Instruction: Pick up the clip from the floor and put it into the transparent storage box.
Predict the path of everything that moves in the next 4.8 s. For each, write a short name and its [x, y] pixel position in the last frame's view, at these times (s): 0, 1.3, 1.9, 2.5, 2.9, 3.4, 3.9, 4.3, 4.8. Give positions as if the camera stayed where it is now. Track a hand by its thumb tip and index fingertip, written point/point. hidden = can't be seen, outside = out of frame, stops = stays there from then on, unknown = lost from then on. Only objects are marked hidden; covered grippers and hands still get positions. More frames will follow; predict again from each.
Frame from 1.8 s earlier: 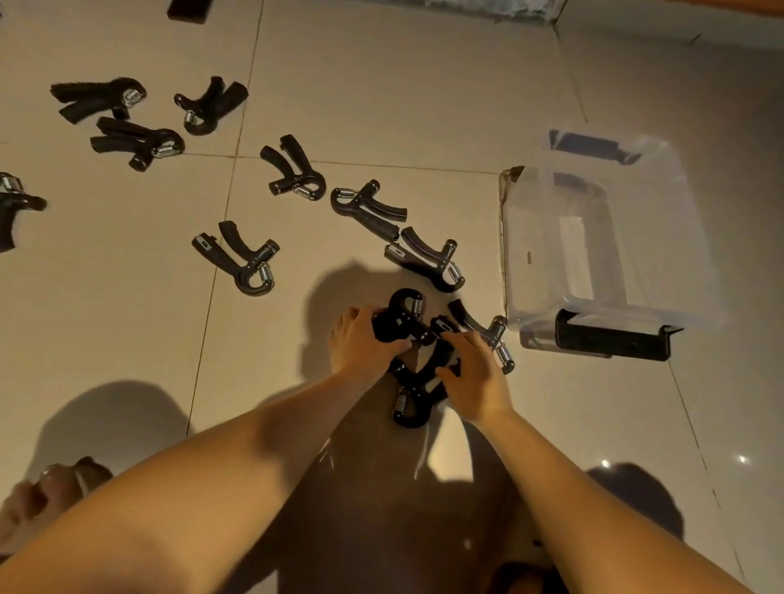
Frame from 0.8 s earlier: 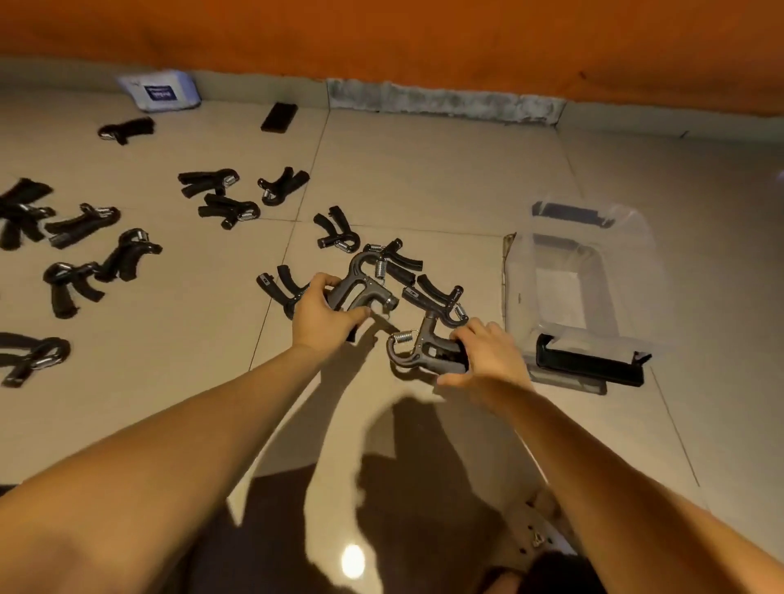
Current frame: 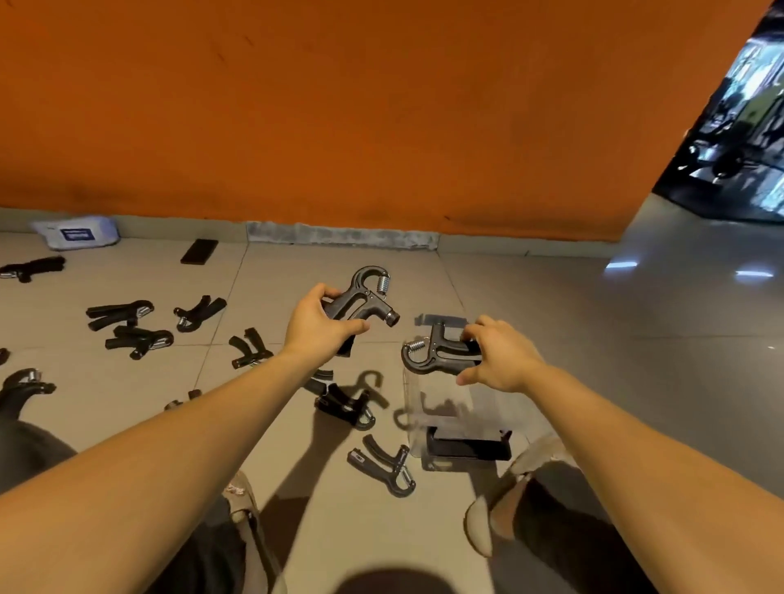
black hand grip strengthener: [439, 350] [441, 419] [447, 426] [451, 418] stops
black hand grip strengthener: [363, 301] [424, 347] [433, 340] [431, 323] [446, 336] [444, 311] [444, 310] [446, 317] [445, 379]
left hand: [372, 322]/[344, 298] [422, 365]/[405, 352] [439, 356]/[412, 346] [435, 342]/[410, 331] [427, 316]/[417, 312] [418, 296]/[417, 290] [418, 286]/[418, 300] [422, 306]/[419, 300] [427, 379]/[409, 334]
right hand: [450, 377]/[458, 338] [451, 435]/[445, 415] [447, 426]/[440, 410] [436, 323]/[431, 322] [447, 328]/[439, 322] [456, 300]/[428, 320] [442, 316]/[431, 316] [444, 334]/[435, 312] [451, 393]/[440, 370]

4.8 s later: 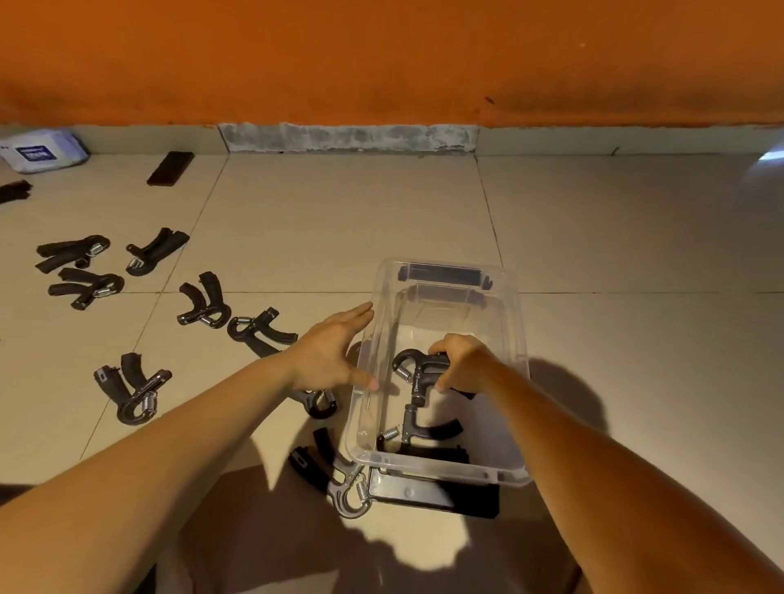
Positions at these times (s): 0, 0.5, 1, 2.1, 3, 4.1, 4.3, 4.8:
black hand grip strengthener: [425, 370] [423, 389] stops
black hand grip strengthener: [333, 474] [333, 474] [333, 474] [333, 474] [244, 399] [408, 311] [430, 324] [432, 345]
left hand: [381, 383]/[371, 304] [371, 395]/[372, 307] [361, 404]/[371, 309] [248, 457]/[236, 431] [226, 448]/[232, 447] [379, 313]/[374, 295] [377, 351]/[375, 305] [382, 359]/[377, 299]
right hand: [436, 388]/[430, 348] [447, 389]/[431, 368] [449, 397]/[438, 374] [269, 464]/[286, 428] [241, 365]/[283, 354] [431, 329]/[429, 290] [447, 346]/[447, 319] [445, 365]/[448, 348]

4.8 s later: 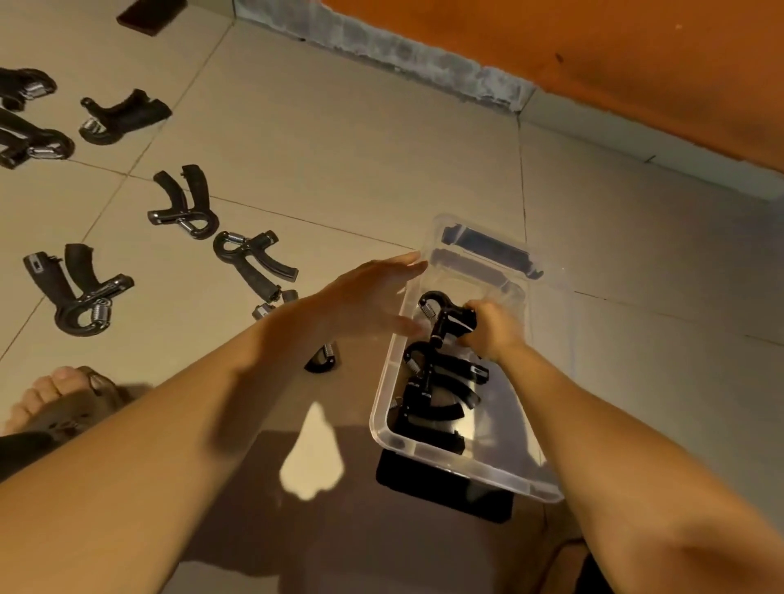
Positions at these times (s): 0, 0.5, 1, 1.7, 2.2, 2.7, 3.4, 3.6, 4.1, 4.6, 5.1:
black hand grip strengthener: [300, 333] [300, 333] [300, 333] [300, 333] [313, 324] [326, 321] [304, 311] [306, 285] [421, 203] [491, 291] [449, 315]
black hand grip strengthener: [254, 261] [254, 261] [254, 261] [254, 261] [268, 253] [263, 262] [225, 272] [222, 251] [307, 176] [430, 238] [423, 262]
left hand: [423, 330]/[424, 257] [417, 333]/[419, 257] [417, 332]/[421, 255] [209, 293]/[215, 291] [249, 272]/[254, 241] [246, 286]/[246, 238] [216, 296]/[190, 232] [226, 279]/[181, 209] [325, 217]/[266, 119] [443, 275]/[406, 191] [436, 297]/[404, 220]
right hand: [458, 342]/[464, 325] [453, 340]/[456, 322] [456, 334]/[468, 304] [281, 297]/[299, 277] [298, 319]/[331, 291] [328, 300]/[353, 265] [336, 320]/[340, 295] [332, 301]/[346, 274] [434, 239]/[460, 223] [506, 327]/[530, 311] [468, 336]/[486, 315]

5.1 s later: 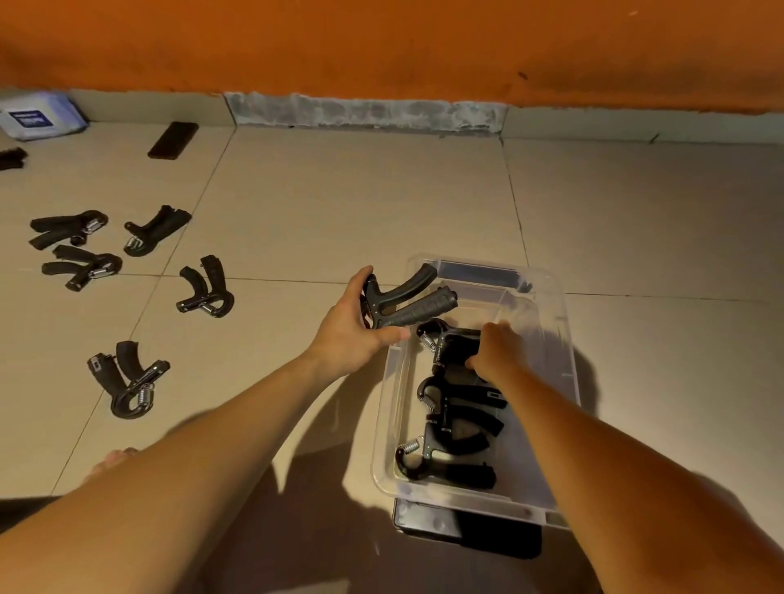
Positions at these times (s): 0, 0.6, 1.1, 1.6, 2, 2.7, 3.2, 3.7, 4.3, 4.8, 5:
black hand grip strengthener: [399, 301] [402, 302] [402, 303] [385, 303] [376, 287] [412, 287] [452, 314] [436, 384] [437, 394] [432, 409] [432, 409]
left hand: [409, 334]/[372, 268] [407, 334]/[371, 266] [409, 336]/[373, 265] [398, 333]/[355, 255] [393, 307]/[358, 236] [382, 249]/[389, 244] [413, 289]/[412, 284] [405, 346]/[404, 291] [399, 368]/[402, 287] [391, 361]/[392, 295] [347, 340]/[351, 276]
right hand: [470, 362]/[486, 338] [466, 360]/[484, 336] [468, 356]/[485, 333] [453, 289]/[451, 252] [405, 297]/[403, 271] [446, 260]/[450, 252] [464, 330]/[473, 286] [459, 407]/[466, 371] [459, 421]/[462, 382] [452, 388]/[463, 349] [404, 323]/[421, 287]

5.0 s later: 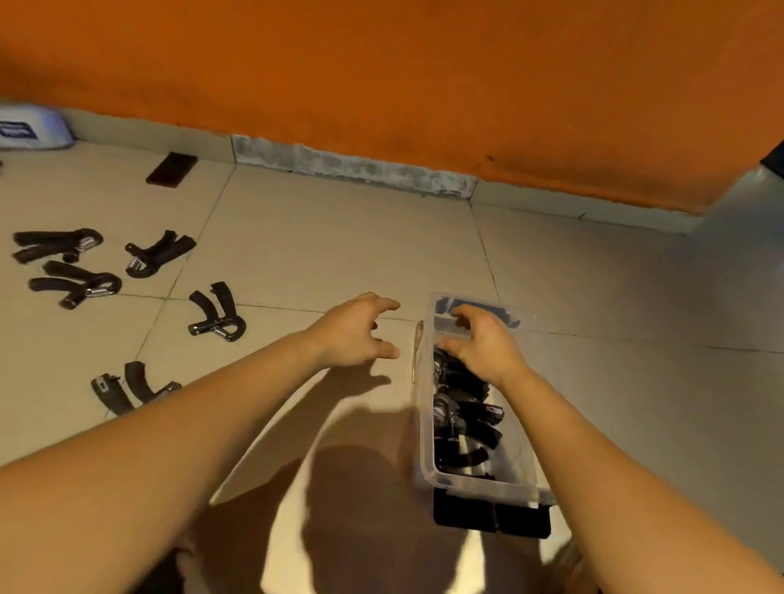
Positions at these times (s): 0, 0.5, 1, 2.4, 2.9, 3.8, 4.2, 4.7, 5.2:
black hand grip strengthener: [217, 315] [217, 315] [213, 314] [238, 324] [378, 263] [475, 399] [454, 434] [450, 452] [450, 455]
black hand grip strengthener: [132, 389] [132, 389] [141, 401] [159, 367] [290, 270] [432, 336] [447, 352] [450, 368] [449, 368]
left hand: [404, 355]/[398, 304] [196, 299]/[213, 260] [105, 391]/[132, 349] [131, 383]/[141, 355] [282, 292]/[274, 252] [437, 358]/[428, 325] [453, 376]/[442, 346] [461, 392]/[446, 354] [465, 391]/[443, 359]
right hand: [439, 344]/[449, 316] [243, 295]/[255, 272] [216, 338]/[211, 332] [237, 341]/[246, 326] [374, 285]/[386, 255] [484, 413]/[490, 382] [462, 459]/[462, 418] [456, 480]/[455, 441] [458, 479]/[455, 444]

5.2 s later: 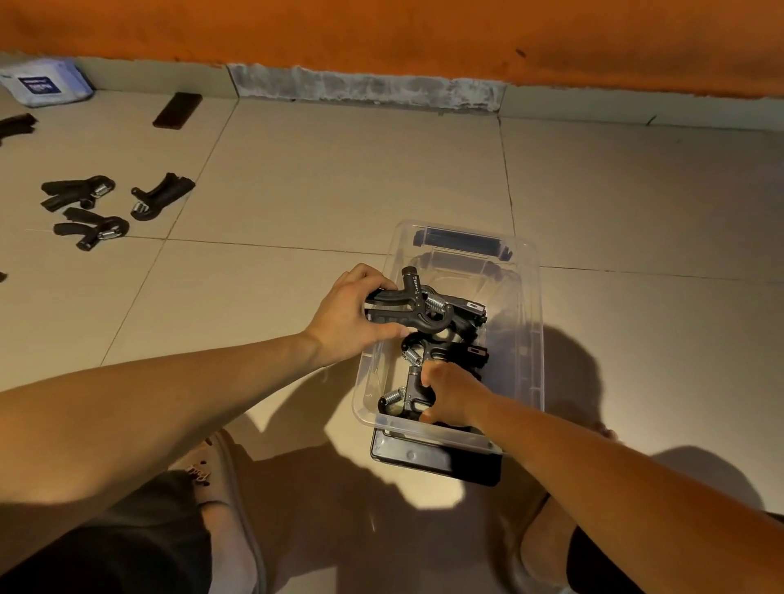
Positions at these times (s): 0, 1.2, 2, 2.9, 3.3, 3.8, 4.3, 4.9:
black hand grip strengthener: [409, 305] [402, 300] [446, 293] [428, 254] [441, 260] [433, 300] [430, 301] [421, 304]
left hand: [409, 329]/[397, 294] [403, 324]/[387, 290] [429, 238]/[424, 222] [399, 219]/[407, 219] [414, 282]/[398, 239] [380, 333]/[392, 255] [381, 333]/[393, 254] [316, 236]/[323, 193]
right hand: [421, 419]/[425, 385] [427, 356]/[434, 343] [467, 242]/[453, 244] [421, 281]/[442, 244] [447, 281]/[457, 243] [447, 317]/[447, 298] [440, 316]/[443, 288] [375, 216]/[390, 190]

